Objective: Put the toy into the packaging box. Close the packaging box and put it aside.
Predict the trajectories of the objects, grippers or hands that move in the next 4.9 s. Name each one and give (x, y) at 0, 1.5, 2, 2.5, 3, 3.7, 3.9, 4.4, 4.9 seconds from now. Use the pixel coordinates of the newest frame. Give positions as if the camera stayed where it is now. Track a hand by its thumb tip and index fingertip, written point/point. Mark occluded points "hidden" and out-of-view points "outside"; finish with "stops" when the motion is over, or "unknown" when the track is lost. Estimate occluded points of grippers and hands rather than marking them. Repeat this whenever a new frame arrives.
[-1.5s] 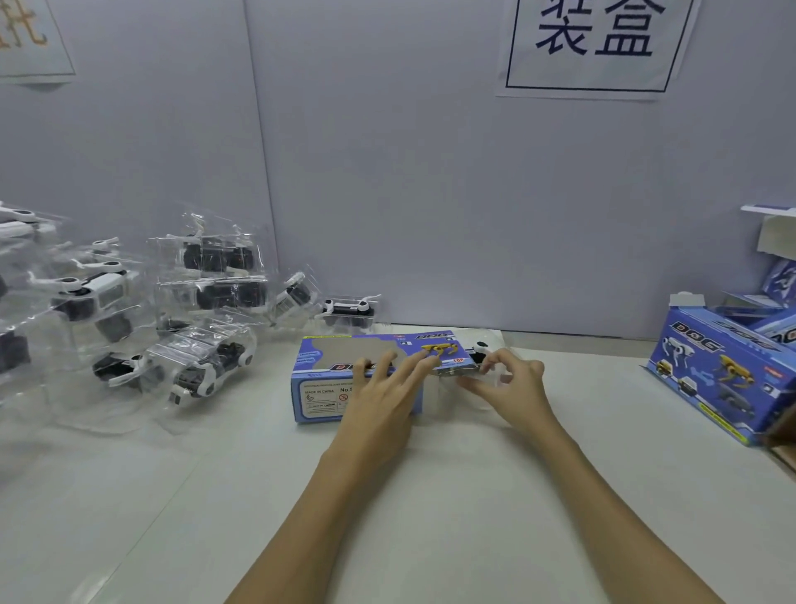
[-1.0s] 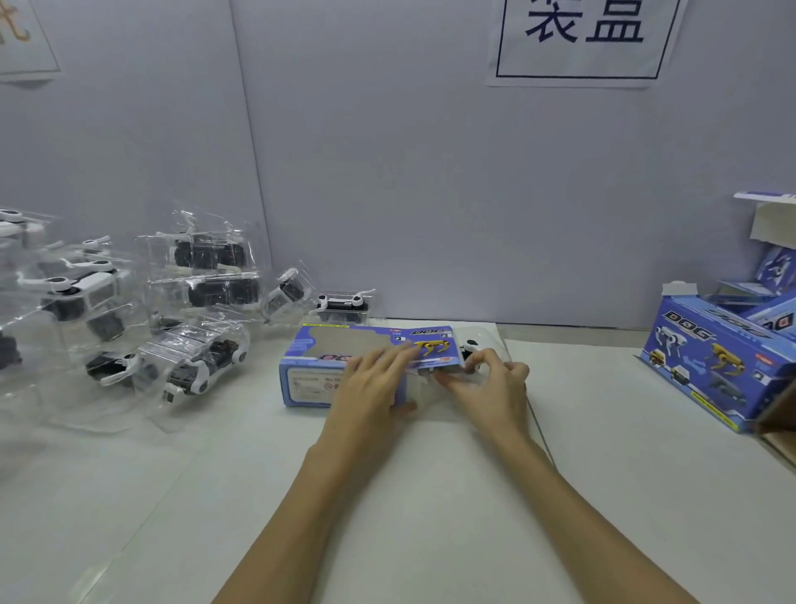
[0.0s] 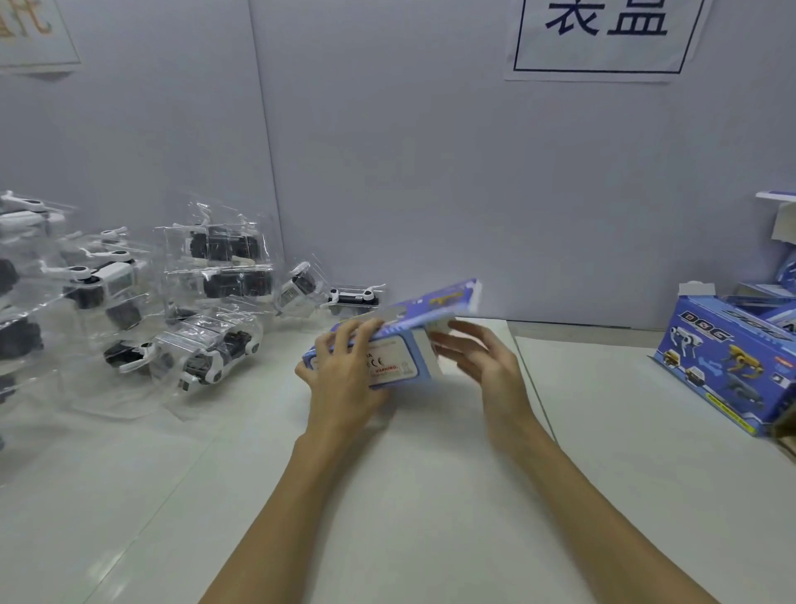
blue DOG toy box: (376, 352) (454, 382) (448, 380) (403, 343) (394, 351) stops
left hand: (393, 386)/(381, 323) (426, 320)/(397, 300) (420, 318)/(418, 307) (463, 367)/(390, 283) (458, 396)/(412, 289) (458, 390)/(414, 293) (459, 388)/(414, 294) (462, 389)/(417, 295) (461, 389)/(421, 293)
right hand: (462, 350)/(449, 329) (527, 305)/(490, 309) (501, 313)/(480, 306) (467, 318)/(473, 318) (453, 329)/(454, 285) (456, 331)/(452, 292) stops

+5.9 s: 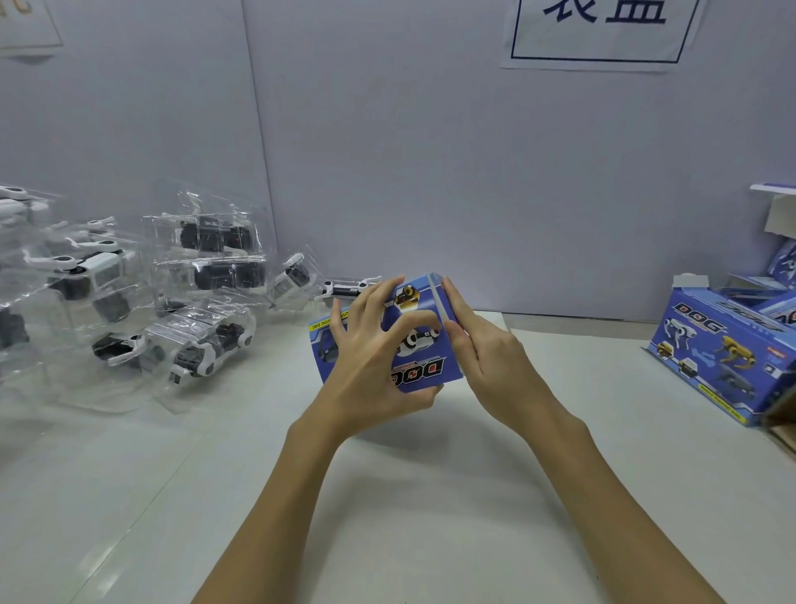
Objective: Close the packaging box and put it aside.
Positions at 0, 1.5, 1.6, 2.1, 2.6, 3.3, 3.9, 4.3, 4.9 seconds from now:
blue DOG toy box: (386, 341) (383, 327) (378, 326) (395, 347) (396, 339) (412, 347) (446, 369) (437, 339) (422, 328)
robot dog toy in clear tray: hidden hidden hidden hidden hidden hidden (445, 344) (439, 335) (425, 326)
left hand: (446, 381)/(435, 320) (442, 358)/(430, 295) (437, 354)/(411, 281) (455, 372)/(429, 292) (453, 364)/(423, 286) (337, 305)/(360, 331) (379, 309)/(400, 323) (388, 312)/(397, 323) (370, 317)/(381, 323)
right hand: (448, 331)/(447, 281) (433, 342)/(440, 281) (419, 344)/(440, 281) (438, 333)/(462, 286) (444, 333)/(460, 293) (465, 343)/(463, 328) (485, 328)/(490, 311) (485, 317)/(494, 293) (494, 311)/(481, 289)

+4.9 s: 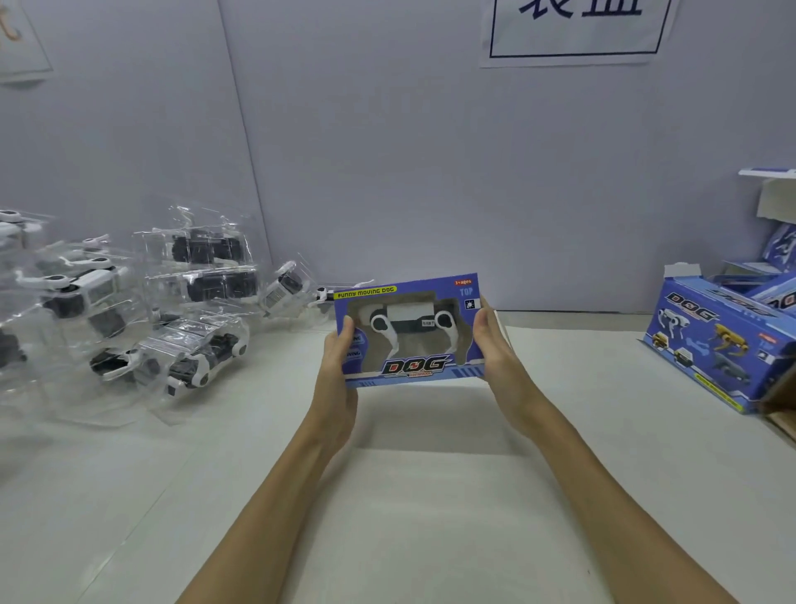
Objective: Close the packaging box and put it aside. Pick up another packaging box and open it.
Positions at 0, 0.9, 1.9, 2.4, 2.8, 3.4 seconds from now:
blue DOG toy box: (409, 330) (648, 159) hidden hidden hidden hidden
robot dog toy in clear tray: (412, 328) (649, 167) hidden hidden hidden hidden
blue DOG toy box: (719, 342) (719, 342) (654, 338) (419, 353) (428, 390) (433, 401)
left hand: (356, 322)/(369, 326) (321, 317)/(357, 328) (366, 324)/(398, 350) (386, 312)/(364, 283) (408, 343)/(394, 302) (416, 331)/(394, 305)
right hand: (478, 309)/(466, 288) (646, 241)/(616, 248) (596, 338)/(632, 285) (454, 326)/(477, 263) (436, 354)/(453, 299) (447, 323)/(453, 304)

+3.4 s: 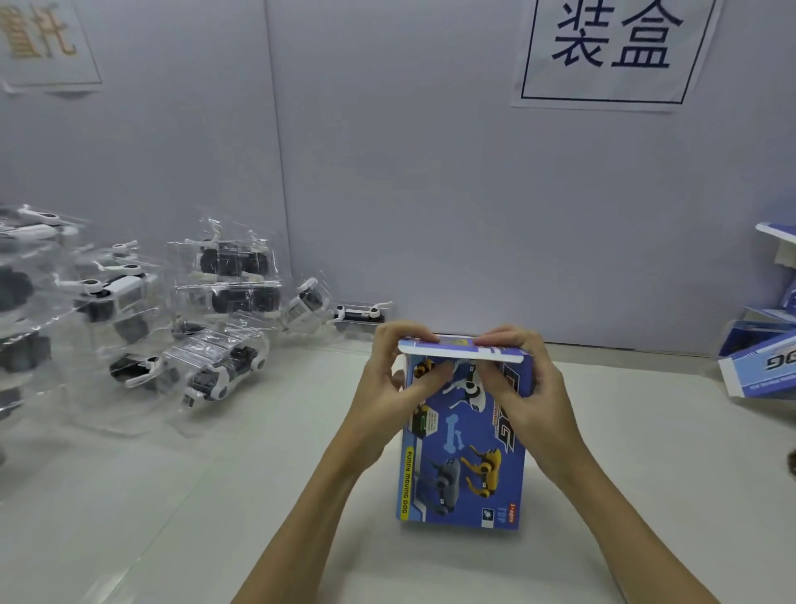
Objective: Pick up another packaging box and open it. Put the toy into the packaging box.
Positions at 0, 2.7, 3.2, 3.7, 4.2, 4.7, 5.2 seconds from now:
blue DOG toy box: (464, 433) hidden hidden (399, 384) (397, 369) stops
robot dog toy in clear tray: (221, 369) (288, 395) (292, 388) (394, 316) (495, 368) (499, 405) (506, 404)
right hand: (482, 356)/(485, 336) (309, 374)/(302, 327) (300, 348)/(317, 331) (431, 305)/(451, 291) (529, 388)/(540, 361) (548, 421)/(518, 367) (546, 408)/(541, 357)

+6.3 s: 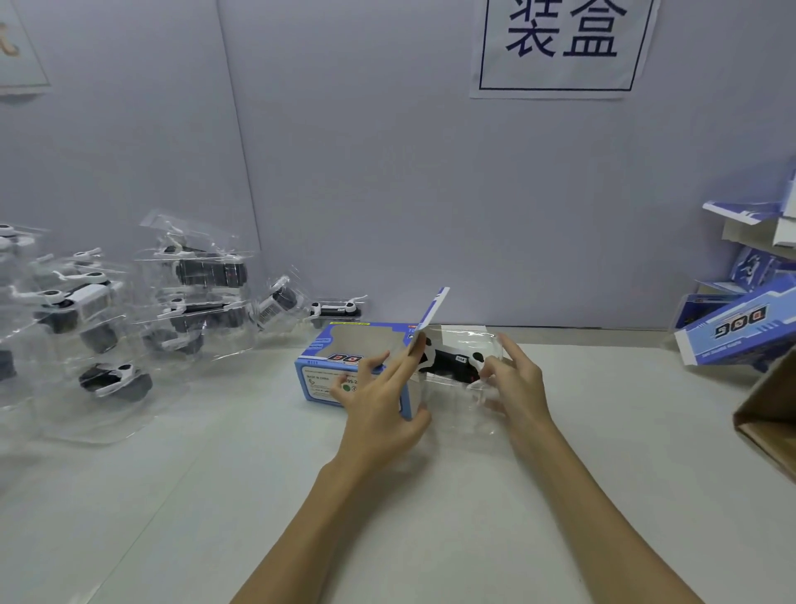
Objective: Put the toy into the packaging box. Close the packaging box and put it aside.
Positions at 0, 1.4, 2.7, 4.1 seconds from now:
blue DOG toy box: (361, 367) (391, 370) (419, 368) (435, 399)
robot dog toy in clear tray: (453, 371) (412, 354) (419, 344) hidden
left hand: (423, 404)/(422, 334) (451, 423)/(447, 344) (396, 321)/(368, 285) (386, 332)/(411, 325)
right hand: (483, 372)/(489, 335) (456, 364)/(477, 334) (461, 321)/(463, 292) (490, 329)/(465, 321)

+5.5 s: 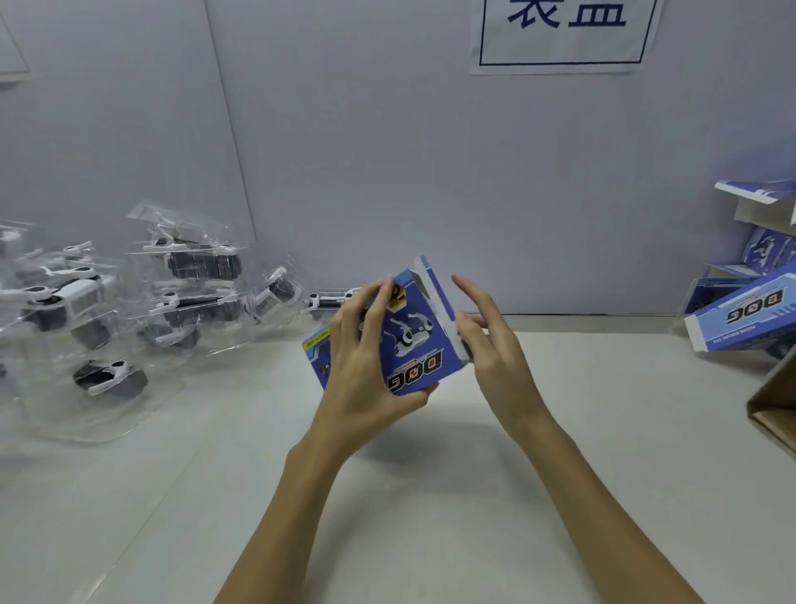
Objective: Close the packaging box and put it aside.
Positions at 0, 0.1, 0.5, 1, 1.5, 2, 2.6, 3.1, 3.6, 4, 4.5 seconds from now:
blue DOG toy box: (386, 341) (383, 350) (386, 356) (385, 358) (378, 345) (376, 348) (374, 348) (383, 353) (413, 364) (412, 350) (417, 349)
left hand: (437, 380)/(385, 286) (433, 392)/(398, 290) (440, 402)/(415, 303) (441, 402)/(438, 320) (432, 377)/(421, 309) (438, 378)/(430, 321) (435, 370)/(404, 298) (448, 379)/(403, 301) (426, 362)/(361, 290) (324, 324)/(370, 348) (366, 353)/(378, 341)
right hand: (460, 312)/(455, 283) (457, 315)/(451, 280) (451, 331)/(455, 288) (450, 331)/(445, 287) (446, 332)/(437, 292) (452, 330)/(436, 295) (420, 351)/(424, 294) (426, 346)/(430, 296) (441, 344)/(451, 324) (459, 356)/(470, 300) (473, 329)/(459, 328)

